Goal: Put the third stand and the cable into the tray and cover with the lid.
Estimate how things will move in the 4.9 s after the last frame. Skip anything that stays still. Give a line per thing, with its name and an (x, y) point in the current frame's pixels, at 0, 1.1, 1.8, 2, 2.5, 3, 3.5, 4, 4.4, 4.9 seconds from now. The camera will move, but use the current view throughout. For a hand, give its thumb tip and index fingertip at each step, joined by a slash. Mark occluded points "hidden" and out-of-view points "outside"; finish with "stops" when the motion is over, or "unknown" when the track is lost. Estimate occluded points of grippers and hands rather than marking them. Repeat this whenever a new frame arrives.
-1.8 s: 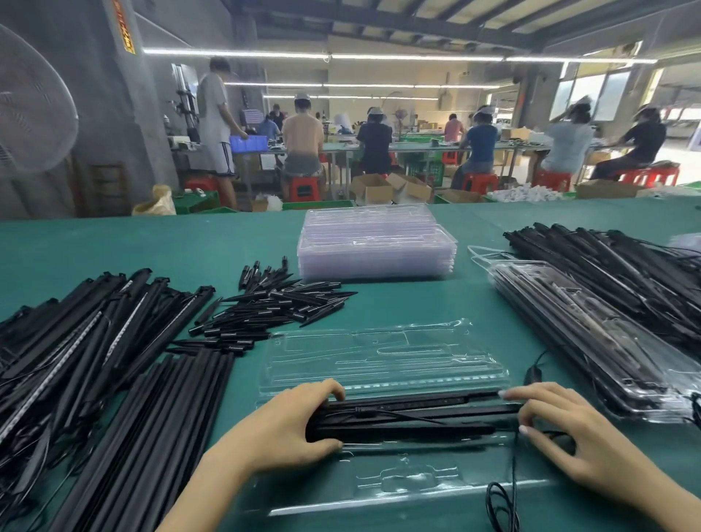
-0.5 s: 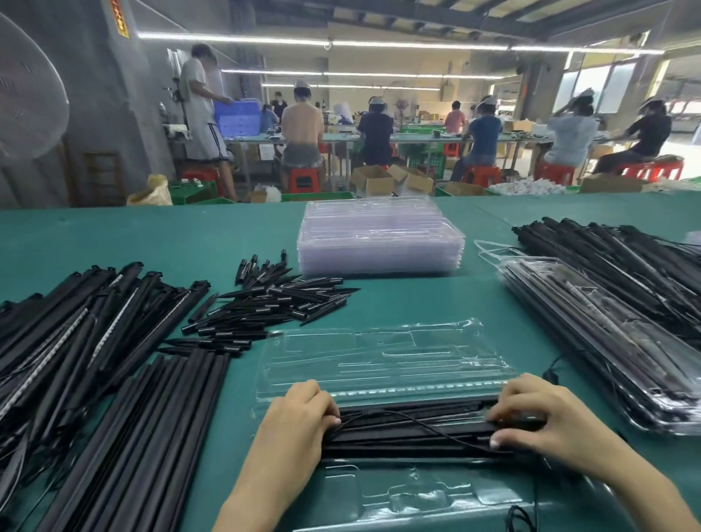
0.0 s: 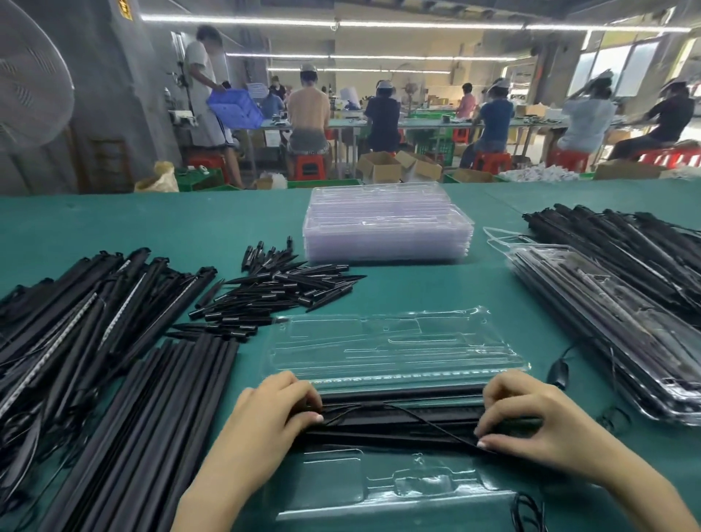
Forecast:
black light bars and stand rods: (396, 421) (343, 434) (389, 445) (422, 447) (432, 480) (464, 477) (474, 483) (447, 469) (429, 481) (443, 469)
black cable with inline controller: (558, 374) (558, 374) (559, 369) (564, 368) (578, 384) (555, 386) (569, 386) (578, 386) (654, 442) (604, 428)
left hand: (326, 406)/(325, 402) (280, 418)/(294, 402) (378, 426)/(392, 381) (374, 429)/(402, 403) (369, 430)/(388, 393) (371, 436)/(388, 393) (469, 432)/(476, 383) (464, 430)/(470, 383) (462, 423)/(456, 369) (457, 413)/(453, 364)
right hand: (478, 446)/(476, 436) (461, 443)/(465, 438) (474, 410)/(482, 413) (517, 400)/(543, 404) (631, 392)/(624, 389) (553, 369)/(573, 373) (577, 344)/(593, 308) (623, 421)/(591, 395) (696, 445)/(669, 474) (632, 455)/(598, 447)

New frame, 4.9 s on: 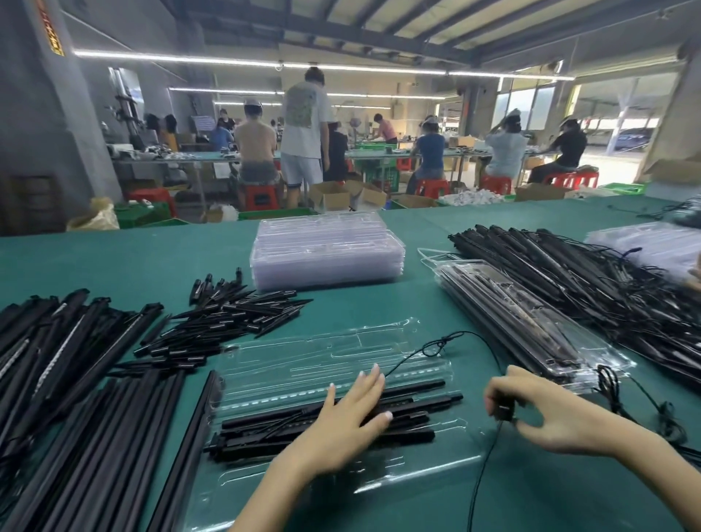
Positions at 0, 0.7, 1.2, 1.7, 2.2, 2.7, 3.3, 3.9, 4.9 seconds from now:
black cable with inline controller: (504, 407) (405, 404) (358, 458) (367, 471) (368, 472) (356, 475) (367, 470) (396, 468) (368, 474)
left hand: (387, 411)/(384, 369) (409, 404)/(404, 391) (364, 451)/(359, 432) (374, 463)/(365, 448) (372, 475)/(358, 463) (357, 470)/(363, 461) (357, 472)/(368, 469) (428, 396)/(433, 357) (354, 414)/(355, 374)
right hand: (518, 423)/(491, 419) (426, 418)/(416, 378) (470, 420)/(465, 421) (472, 434)/(467, 442) (412, 453)/(410, 445) (357, 474)/(364, 463) (472, 384)/(471, 338) (487, 393)/(505, 391) (489, 414)/(480, 419)

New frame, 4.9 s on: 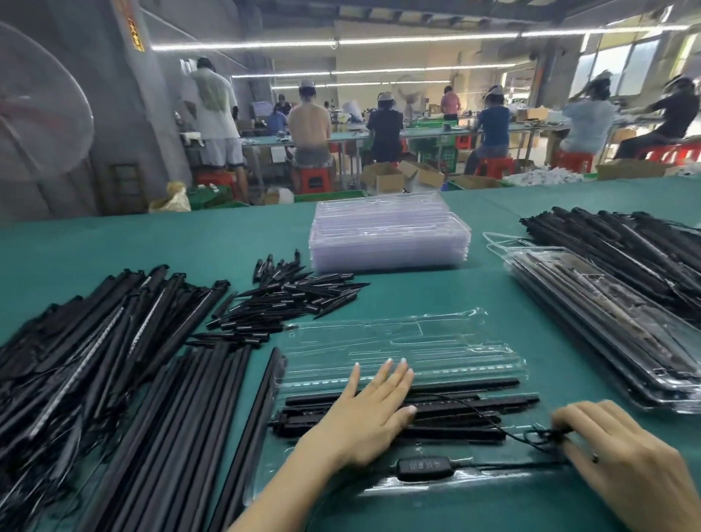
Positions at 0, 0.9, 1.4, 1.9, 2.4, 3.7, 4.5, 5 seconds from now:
black cable with inline controller: (425, 468) (421, 468) (422, 468) (422, 467) (437, 472) (406, 467) (399, 468) (508, 428)
left hand: (411, 405)/(413, 364) (327, 431)/(330, 402) (319, 436)/(321, 407) (322, 421)/(324, 395) (456, 410)/(465, 362) (523, 413)/(541, 374) (540, 465)/(524, 381) (524, 446)/(518, 406)
right hand: (570, 424)/(557, 427) (549, 457)/(548, 430) (539, 444)/(544, 428) (548, 425)/(551, 413) (557, 444)/(542, 447) (549, 398)/(534, 379) (525, 440)/(499, 391) (530, 433)/(497, 395)

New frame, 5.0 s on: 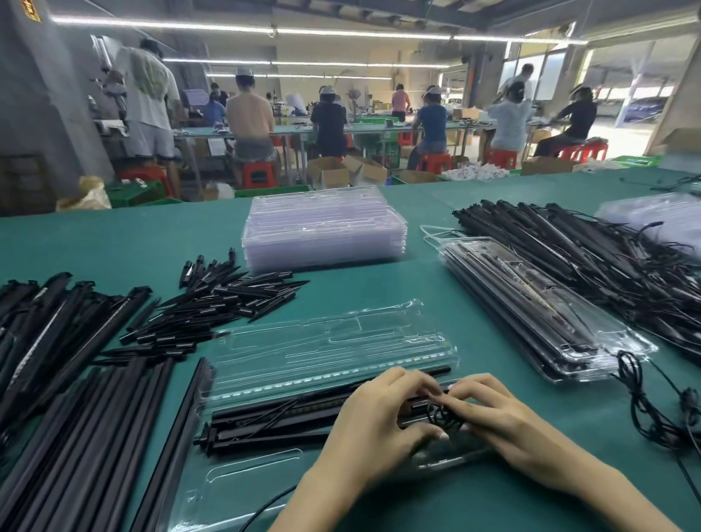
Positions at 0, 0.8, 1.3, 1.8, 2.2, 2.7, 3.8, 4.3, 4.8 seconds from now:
black cable with inline controller: (438, 417) (440, 446) (335, 472) (363, 465) (369, 459) (358, 447) (365, 441) (376, 462) (376, 464)
left hand: (451, 433)/(446, 395) (448, 439)/(448, 402) (436, 502)/(439, 477) unknown
right hand: (459, 418)/(429, 385) (459, 444)/(440, 438) (444, 449)/(438, 444) (445, 458)/(459, 463) (446, 459)/(463, 471) (447, 464)/(462, 472) (444, 450)/(460, 462) (443, 430)/(454, 444) (444, 439)/(451, 444)

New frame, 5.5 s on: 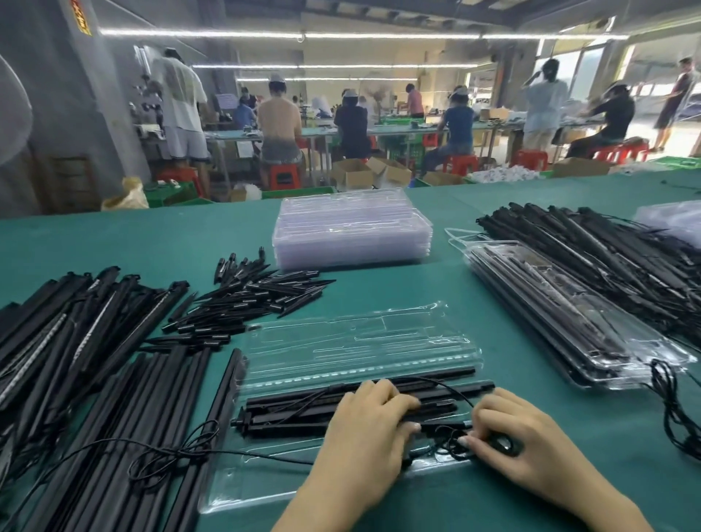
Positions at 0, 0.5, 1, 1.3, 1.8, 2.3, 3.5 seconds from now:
black cable with inline controller: (410, 457) (437, 440) (438, 434) (443, 438) (362, 461) stops
clear plastic clamshell tray with lid: (359, 389) (359, 389) (359, 389) (359, 389) (364, 381) (343, 423) (355, 427)
left hand: (421, 408)/(425, 378) (439, 406)/(415, 360) (468, 436)/(438, 368) (466, 452)/(436, 428) unknown
right hand: (460, 434)/(489, 443) (467, 429)/(495, 445) (471, 410)/(481, 443) (405, 303)/(391, 288) (373, 298)/(379, 295) (419, 380)/(435, 372) (449, 384)/(438, 350)

